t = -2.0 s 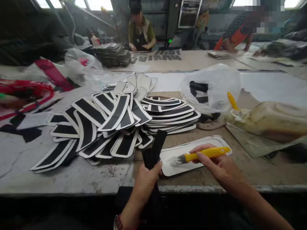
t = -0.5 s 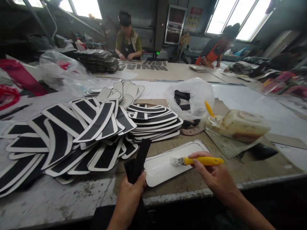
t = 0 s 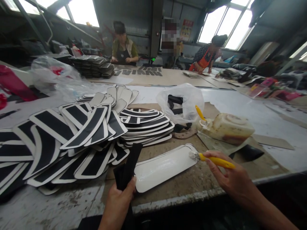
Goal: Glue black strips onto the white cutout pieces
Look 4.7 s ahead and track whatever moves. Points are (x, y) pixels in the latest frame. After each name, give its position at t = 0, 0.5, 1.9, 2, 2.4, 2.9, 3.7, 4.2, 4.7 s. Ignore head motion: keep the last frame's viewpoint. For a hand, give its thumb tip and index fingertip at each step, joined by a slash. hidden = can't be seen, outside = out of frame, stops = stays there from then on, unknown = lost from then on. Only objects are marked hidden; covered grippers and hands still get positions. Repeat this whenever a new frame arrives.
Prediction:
yellow glue brush: (212, 160) (190, 166) (151, 162) (149, 162) (149, 162) (149, 163) (186, 149) stops
bundle of black strips: (125, 174) (111, 186) (122, 179) (121, 179) (122, 177) (125, 173) (125, 174) stops
black strip: (132, 161) (119, 165) (156, 174) (155, 173) (156, 172) (156, 175) (164, 166) (163, 166) (165, 167)
left hand: (137, 175)/(132, 180) (120, 184)/(129, 192) (136, 178)/(137, 181) (137, 178)/(136, 180) (136, 177)/(136, 179) (139, 174)/(134, 184) (142, 173)/(133, 183) (141, 174)/(131, 179) unknown
right hand: (207, 161)/(203, 156) (171, 167)/(167, 167) (148, 170)/(156, 172) (147, 170)/(155, 172) (146, 170)/(152, 173) (148, 172)/(153, 171) (186, 152)/(189, 152) (184, 153)/(187, 152) (183, 153)/(187, 154)

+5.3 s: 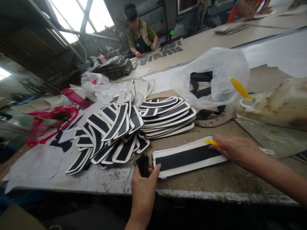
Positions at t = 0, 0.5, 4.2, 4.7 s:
yellow glue brush: (213, 143) (213, 142) (233, 158) (238, 156)
black strip: (188, 157) (188, 156) (173, 164) (174, 164)
white cutout piece: (189, 158) (189, 158) (174, 167) (175, 167)
right hand: (211, 145)/(216, 146) (212, 146)/(218, 145) (215, 157)/(220, 165) (218, 154)/(225, 164)

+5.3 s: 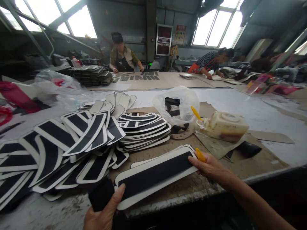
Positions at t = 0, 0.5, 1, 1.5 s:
yellow glue brush: (201, 157) (205, 169) (204, 167) (194, 164)
bundle of black strips: (101, 194) (105, 196) (96, 201) (94, 201)
black strip: (156, 174) (163, 175) (163, 177) (151, 181)
white cutout piece: (156, 177) (163, 177) (165, 177) (151, 183)
left hand: (123, 184)/(116, 182) (122, 189)/(121, 181) (106, 191)/(116, 183) (118, 192)/(107, 183)
right hand: (188, 158)/(195, 166) (195, 159)/(203, 171) (188, 165)/(198, 173) (180, 166)/(189, 176)

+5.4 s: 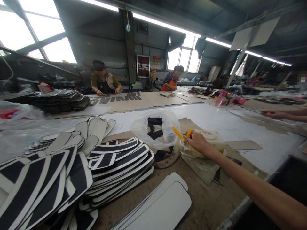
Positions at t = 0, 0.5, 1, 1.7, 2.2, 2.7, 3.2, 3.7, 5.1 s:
yellow glue brush: (189, 134) (208, 152) outside outside (195, 198) (198, 198) (164, 227) (199, 201) hidden
right hand: (185, 136)/(186, 138) (197, 151)/(199, 154) outside (155, 229)/(156, 226) (188, 197)/(187, 194) (192, 200)/(188, 194) (162, 226)/(160, 221) (191, 203)/(189, 193) unknown

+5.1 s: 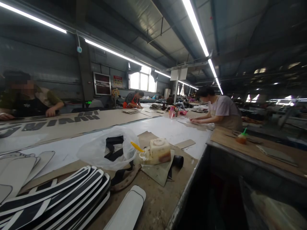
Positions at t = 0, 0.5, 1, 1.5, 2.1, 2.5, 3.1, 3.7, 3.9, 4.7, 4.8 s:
yellow glue brush: hidden hidden hidden outside outside outside outside outside outside (130, 206) (129, 207)

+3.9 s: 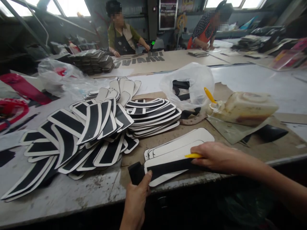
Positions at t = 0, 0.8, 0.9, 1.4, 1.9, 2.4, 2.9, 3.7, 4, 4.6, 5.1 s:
yellow glue brush: (194, 156) (197, 137) (196, 137) (193, 137) (193, 135) (214, 134) (218, 144) (237, 154) (232, 150) (227, 153) (230, 158)
bundle of black strips: (137, 173) (134, 168) (134, 167) (133, 167) (134, 167) (130, 172) (128, 179) stops
black strip: (175, 166) (171, 156) (170, 156) (169, 155) (169, 156) (172, 157) (173, 162) (179, 166) (183, 161) (179, 163) (181, 165)
white cutout piece: (175, 165) (175, 165) (175, 165) (175, 165) (175, 165) (173, 159) (174, 165) (182, 170) (183, 164) (179, 167) (180, 168)
left hand: (152, 170)/(144, 183) (150, 164)/(141, 179) (150, 164)/(141, 180) (150, 163)/(141, 181) (149, 164)/(142, 180) (147, 168)/(137, 183) (147, 174)/(139, 181) (147, 177)/(139, 170) (142, 174)/(143, 179) (145, 178)/(142, 169) (142, 175)/(141, 175)
right hand: (193, 161)/(197, 163) (194, 142)/(198, 142) (193, 142)/(196, 142) (191, 141)/(194, 140) (192, 141)/(197, 139) (204, 134)/(210, 142) (205, 147)/(208, 152) (219, 147)/(223, 152) (214, 144)/(222, 153) (209, 148)/(222, 159) (211, 153)/(223, 163)

